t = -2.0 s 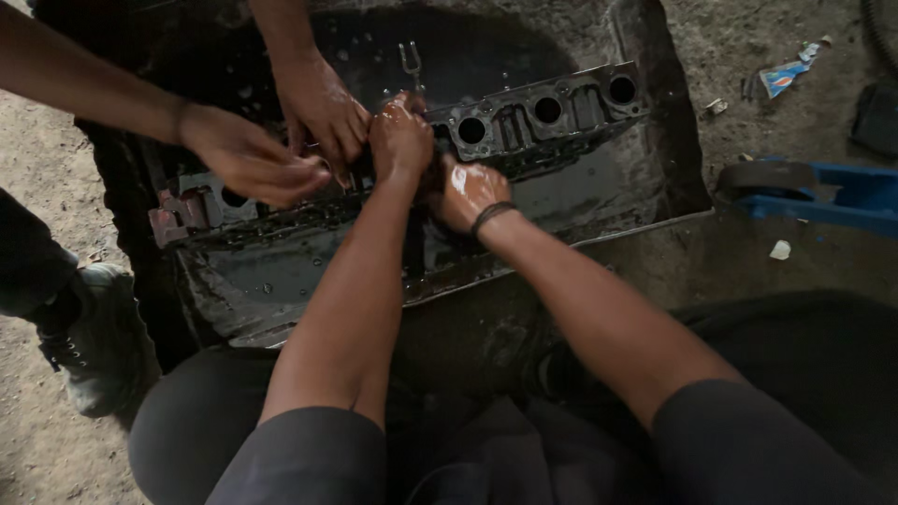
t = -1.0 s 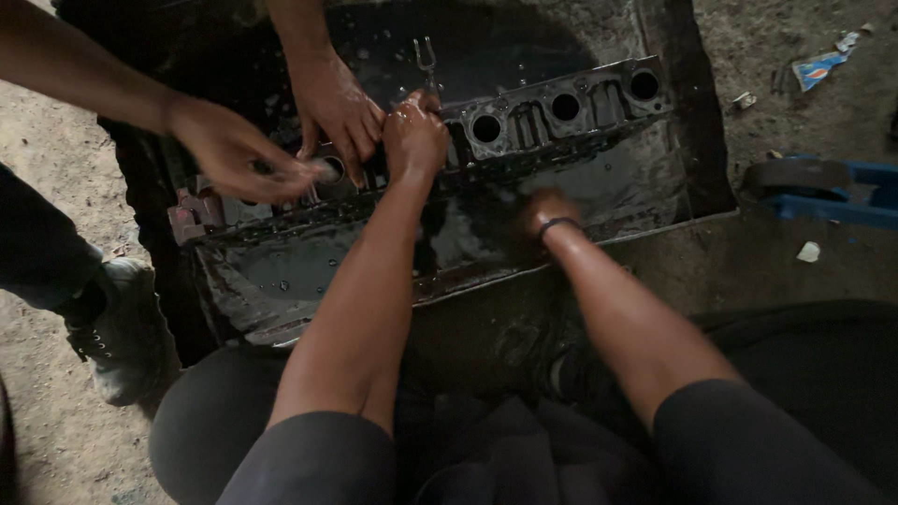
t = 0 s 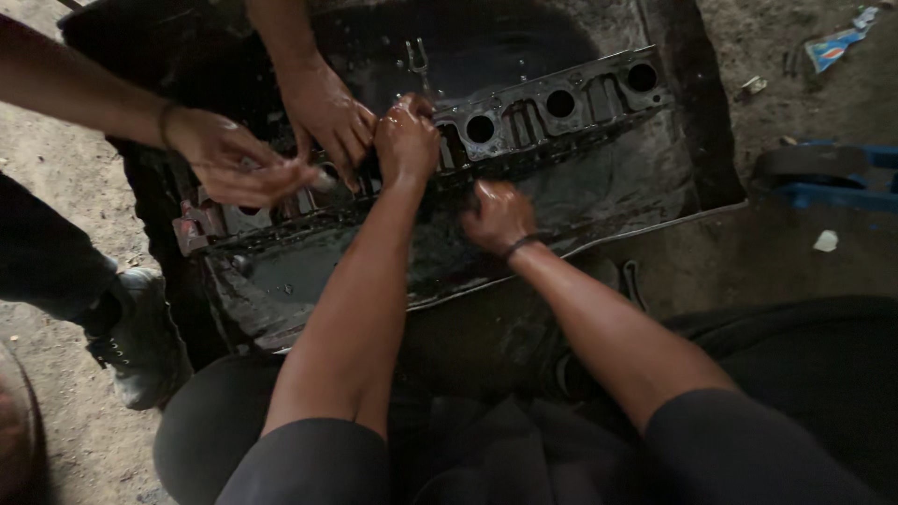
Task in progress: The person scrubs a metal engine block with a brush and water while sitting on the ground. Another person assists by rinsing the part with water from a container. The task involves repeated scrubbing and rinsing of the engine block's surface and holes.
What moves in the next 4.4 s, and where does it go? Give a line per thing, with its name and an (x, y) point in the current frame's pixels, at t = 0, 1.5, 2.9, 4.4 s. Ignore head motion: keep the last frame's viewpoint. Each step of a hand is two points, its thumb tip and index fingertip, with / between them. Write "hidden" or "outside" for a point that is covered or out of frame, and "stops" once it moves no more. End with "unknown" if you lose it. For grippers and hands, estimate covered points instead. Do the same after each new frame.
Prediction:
right hand: (471, 211)/(482, 201) (434, 158)/(439, 128) (435, 149)/(437, 128) (443, 154)/(437, 128)

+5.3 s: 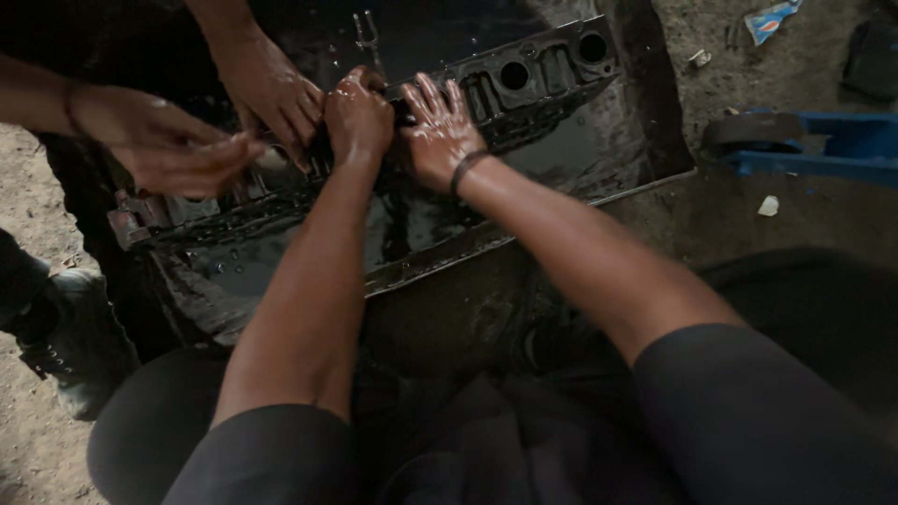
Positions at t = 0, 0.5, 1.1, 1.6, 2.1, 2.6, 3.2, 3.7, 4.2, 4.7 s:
dark wet scrubbing rag: hidden hidden hidden hidden hidden hidden (438, 103) (405, 83) (582, 18) (521, 52)
left hand: (375, 93)/(378, 81) (371, 89)/(375, 82) (374, 97)/(378, 90) (374, 100)/(381, 89) (378, 97)/(378, 99) (377, 103)/(380, 102) (384, 104)/(384, 88) stops
right hand: (414, 142)/(407, 128) (408, 133)/(406, 121) (412, 141)/(410, 138) (406, 147)/(402, 117) (486, 194)/(495, 162) (471, 207)/(472, 194) (459, 119)/(449, 73) (406, 108)/(399, 90) (559, 39)/(582, 6) (511, 79)/(532, 51)

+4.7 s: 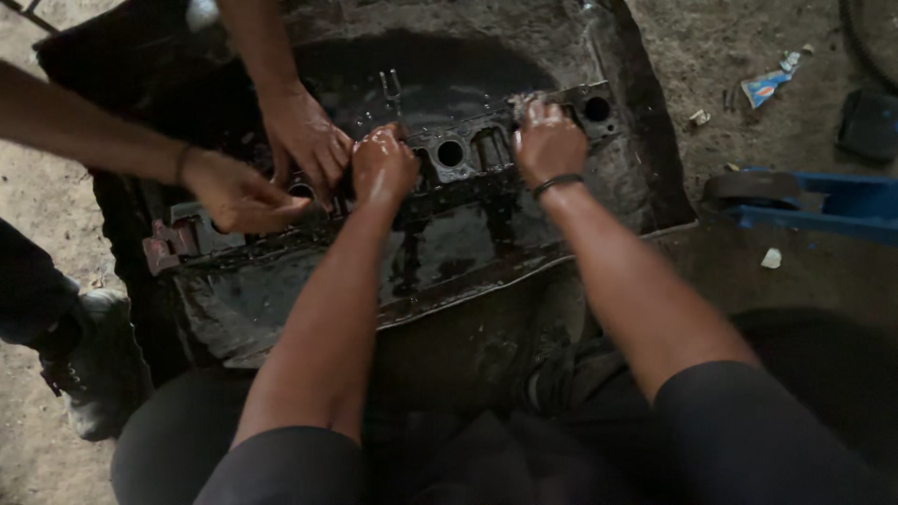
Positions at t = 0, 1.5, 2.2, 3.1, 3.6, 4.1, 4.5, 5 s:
dark wet scrubbing rag: (525, 108) (489, 142) (487, 148) (485, 116) (487, 145) (493, 168) (485, 140) (485, 151)
left hand: (403, 144)/(401, 137) (421, 176)/(426, 141) (428, 194)/(440, 142) (435, 191)/(440, 141) (429, 197)/(438, 143) (425, 202)/(437, 143) (427, 196)/(438, 143) (423, 202)/(440, 141)
right hand: (516, 131)/(535, 108) (485, 175)/(487, 137) (479, 188)/(488, 134) (484, 131)/(504, 102) (491, 170)/(490, 142) (494, 181)/(501, 157) (481, 156)/(483, 140) (490, 169)/(488, 150)

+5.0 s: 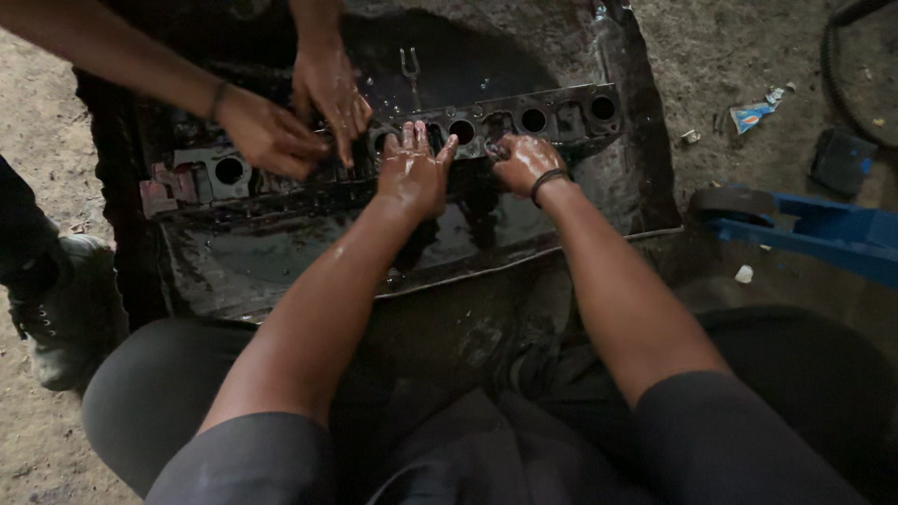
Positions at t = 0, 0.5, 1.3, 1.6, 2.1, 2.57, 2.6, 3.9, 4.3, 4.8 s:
dark wet scrubbing rag: (497, 147) (498, 139) (502, 139) (500, 154) (499, 135) (506, 146) (506, 147) (501, 129) (505, 142) (506, 130)
left hand: (431, 189)/(455, 131) (440, 170)/(460, 132) (441, 190)/(465, 133) (440, 193)/(463, 134) (446, 195)/(465, 136) (445, 192)/(465, 135) (445, 193)/(465, 135) (441, 190)/(466, 136) stops
right hand: (500, 166)/(499, 148) (500, 172)/(491, 144) (501, 165)/(506, 147) (501, 170)/(500, 140) (500, 154)/(505, 137) (512, 168)/(512, 148) (512, 168)/(514, 150) (508, 155)/(515, 126) (522, 194)/(505, 172) (514, 155)/(525, 133)

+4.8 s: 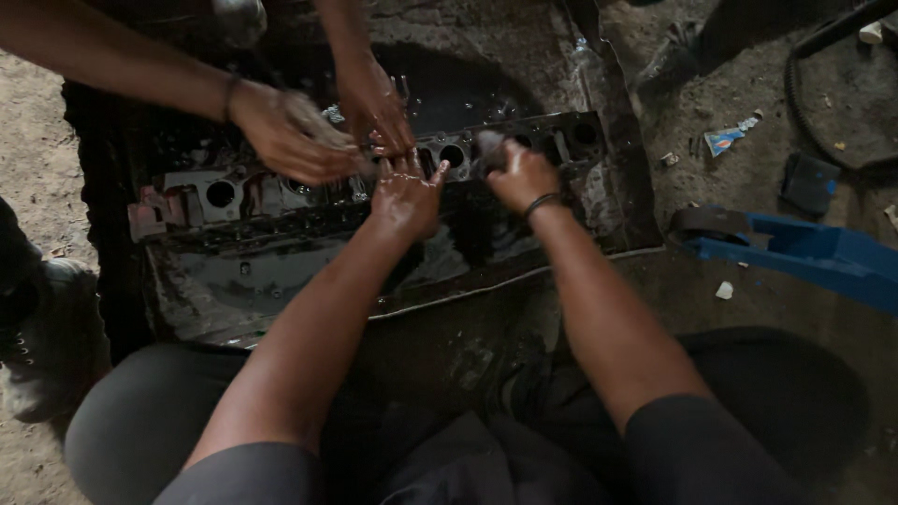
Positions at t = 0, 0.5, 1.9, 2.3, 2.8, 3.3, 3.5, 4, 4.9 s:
dark wet scrubbing rag: (488, 150) (489, 161) hidden hidden hidden (470, 171) (447, 167) (430, 165) (426, 173)
left hand: (424, 206)/(447, 155) (427, 218)/(448, 160) (440, 192)/(453, 162) (441, 197)/(441, 160) (442, 203)/(444, 163) (443, 220)/(444, 158) (448, 194)/(433, 161) (466, 202)/(434, 170) (455, 208)/(428, 168)
right hand: (496, 175)/(507, 153) (486, 182)/(499, 165) (472, 260)/(473, 244) (471, 269)/(468, 246) (479, 267)/(483, 259) (474, 172)/(473, 159) (455, 178)/(449, 141) (482, 158)/(491, 115) (479, 175)/(494, 129)

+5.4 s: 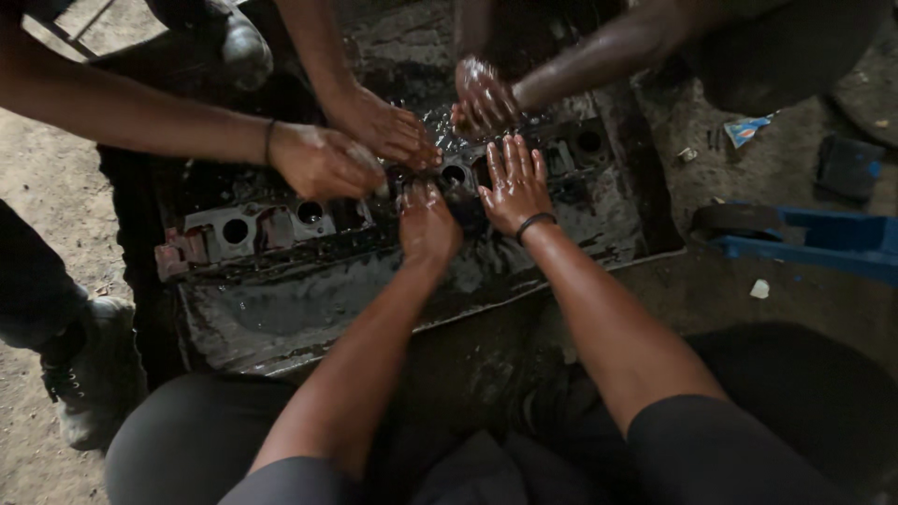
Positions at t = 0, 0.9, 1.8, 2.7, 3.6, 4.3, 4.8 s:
left hand: (441, 203)/(427, 175) (446, 201)/(423, 179) (446, 213)/(425, 186) (431, 196)/(426, 190) (441, 217)/(433, 193) (444, 189)/(425, 165) (437, 205)/(429, 197)

